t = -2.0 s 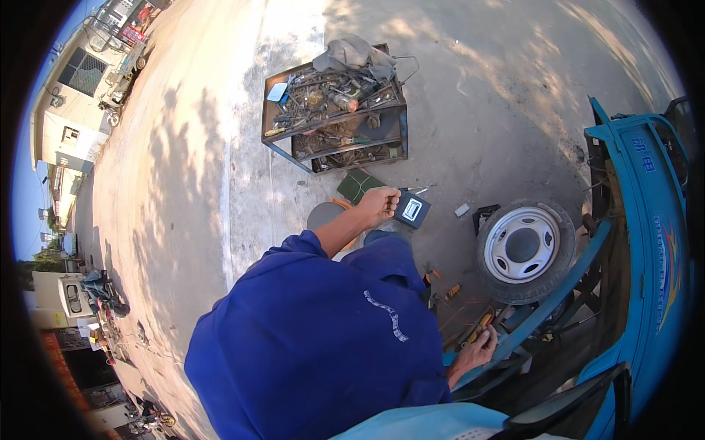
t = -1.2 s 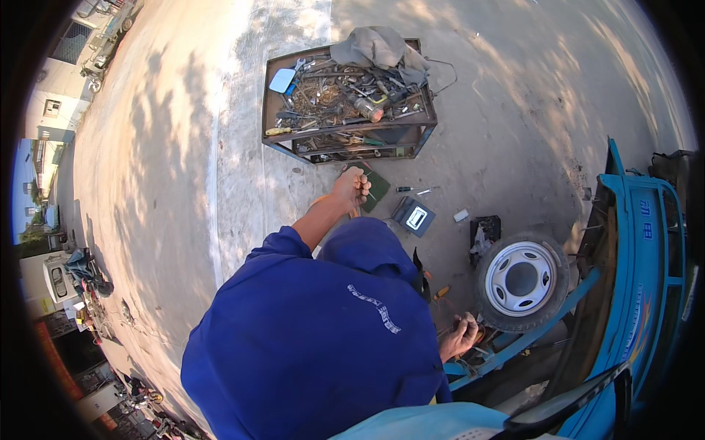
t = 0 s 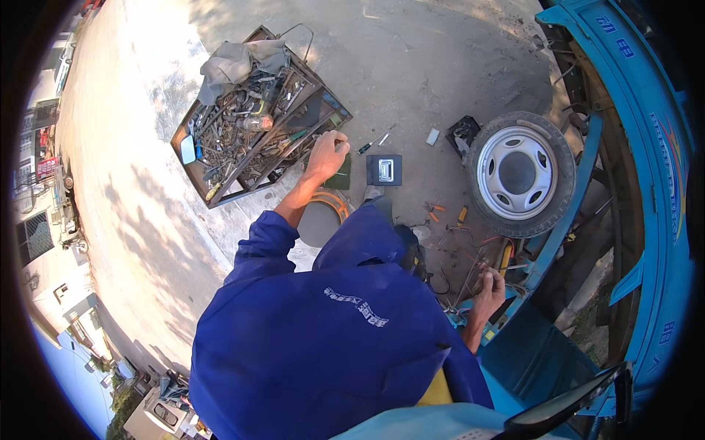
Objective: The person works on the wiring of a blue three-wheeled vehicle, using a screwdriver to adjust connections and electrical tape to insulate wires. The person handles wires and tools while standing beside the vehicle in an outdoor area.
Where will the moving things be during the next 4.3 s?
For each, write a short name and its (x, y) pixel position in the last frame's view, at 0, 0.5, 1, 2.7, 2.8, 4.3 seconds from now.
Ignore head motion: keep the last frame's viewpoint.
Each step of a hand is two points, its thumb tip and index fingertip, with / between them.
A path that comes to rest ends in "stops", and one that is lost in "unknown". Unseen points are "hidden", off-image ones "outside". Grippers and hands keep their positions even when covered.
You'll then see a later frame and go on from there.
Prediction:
left hand: (346, 143)/(343, 137) (328, 92)/(326, 79) (316, 95)/(317, 88) (298, 90)/(294, 88) (298, 90)/(295, 89) (294, 98)/(291, 97)
right hand: (487, 272)/(486, 269) (462, 212)/(465, 206) (439, 139)/(439, 140) (477, 168)/(477, 170) (479, 172)/(479, 173) (468, 182)/(475, 180)

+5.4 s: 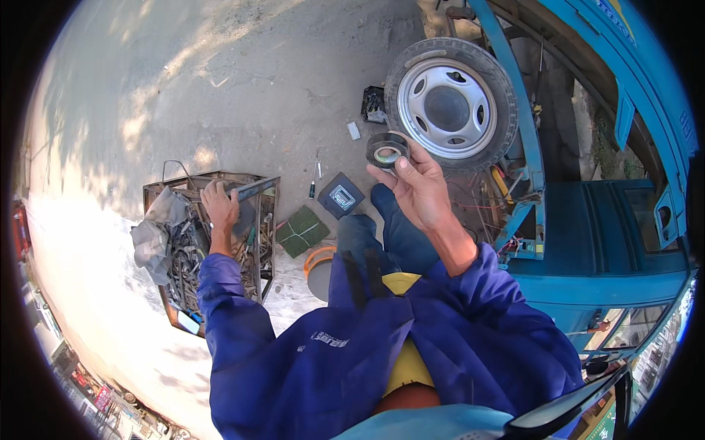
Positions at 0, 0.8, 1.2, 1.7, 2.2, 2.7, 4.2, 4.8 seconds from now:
black electrical tape roll: (387, 151) (546, 249) (578, 263) (574, 264) (570, 270) (575, 284) (563, 293) (558, 285)
left hand: (233, 189)/(226, 183) (548, 277)/(559, 232) (572, 277)/(581, 244) (570, 270)/(579, 247) (569, 274)/(583, 265) (569, 286)/(580, 285) (556, 293)/(562, 292) (553, 283)/(559, 279)
right hand: (402, 158)/(390, 134) (551, 243)/(539, 231) (576, 282)/(576, 261) (576, 277)/(571, 263) (565, 287)/(565, 271) (554, 293)/(573, 285) (545, 304)/(561, 297) (544, 300)/(554, 289)

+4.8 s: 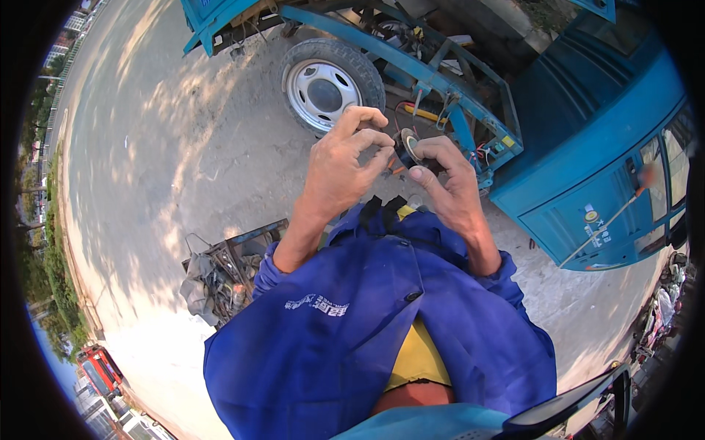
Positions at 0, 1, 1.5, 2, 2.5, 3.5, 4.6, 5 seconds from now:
black electrical tape roll: (408, 148) (405, 153) (406, 154) (405, 152) (405, 149) (398, 150) (416, 132) (443, 73)
left hand: (384, 150)/(386, 142) (381, 158)/(382, 152) (382, 160)/(378, 154) (381, 157)/(380, 149) (384, 156)/(378, 152) (376, 154)/(371, 151) (368, 125)/(374, 103) (416, 80)/(414, 62)
right hand: (413, 173)/(417, 156) (409, 177)/(415, 159) (408, 179)/(413, 163) (410, 176)/(415, 157) (408, 175)/(412, 157) (400, 175)/(406, 157) (431, 138)/(425, 136) (456, 68)/(445, 70)

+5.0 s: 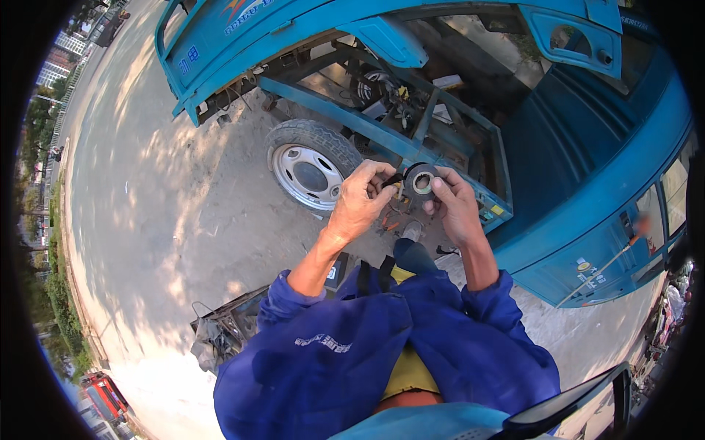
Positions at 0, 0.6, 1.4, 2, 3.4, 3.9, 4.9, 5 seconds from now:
black electrical tape roll: (421, 181) (429, 128) (400, 108) (393, 110) (404, 105) stops
left hand: (393, 192)/(391, 171) (410, 117)/(406, 116) (393, 107)/(392, 104) (390, 95)/(390, 96) (383, 100)/(379, 99) (389, 105)/(383, 105) (395, 105)/(386, 109) (397, 103)/(390, 109)
right hand: (435, 177)/(424, 172) (435, 128)/(425, 131) (397, 108)/(395, 102) (396, 103)/(392, 101) (402, 106)/(403, 102) stops

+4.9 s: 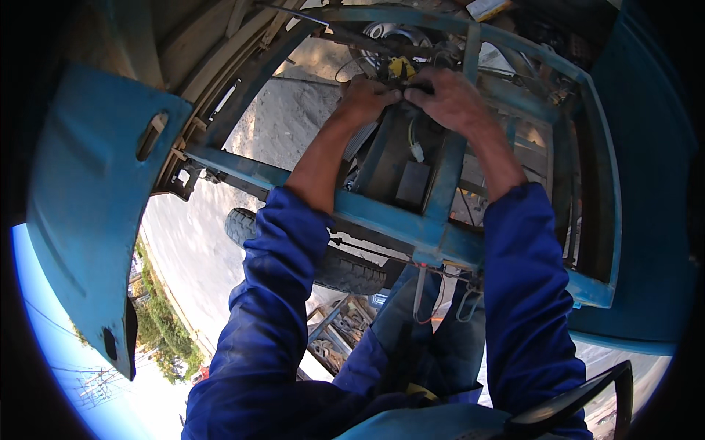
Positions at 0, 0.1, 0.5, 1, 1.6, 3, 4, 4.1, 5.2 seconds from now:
black electrical tape roll: (420, 89) (419, 88) (405, 90) (396, 107) (399, 106) (380, 100) (385, 85) (386, 84) (397, 89)
left hand: (400, 93)/(390, 100) (400, 90)/(396, 101) (392, 89)/(385, 88) (388, 87)/(382, 81) (389, 85)/(382, 85) (376, 95)/(373, 82) (370, 80)/(379, 64) (371, 78)/(380, 62) (399, 77)/(389, 55)
right hand: (409, 94)/(418, 87) (409, 93)/(417, 87) (396, 96)/(408, 87) (397, 99)/(402, 106) (406, 80)/(405, 81) (398, 87)/(396, 86) (397, 81)/(394, 93) (396, 82)/(394, 93) (403, 79)/(399, 88)

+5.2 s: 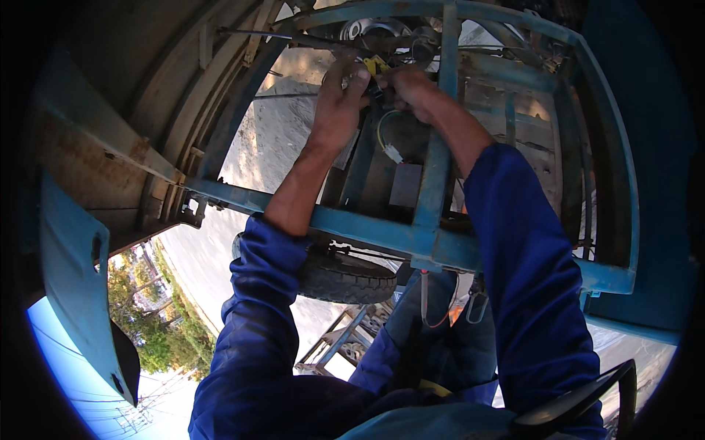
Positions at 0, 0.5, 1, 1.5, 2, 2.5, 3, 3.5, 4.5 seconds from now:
black electrical tape roll: (371, 90) (368, 96) (379, 101) (373, 99) (383, 99) (379, 95) (381, 96) (374, 88) (363, 92)
left hand: (370, 79)/(357, 56) (365, 78)/(361, 83) (367, 80)/(365, 81) (355, 84)/(358, 77) (385, 90)/(366, 97) (364, 78)/(358, 77) (378, 80)/(359, 76) (394, 101)/(362, 82) (372, 108)/(360, 89)

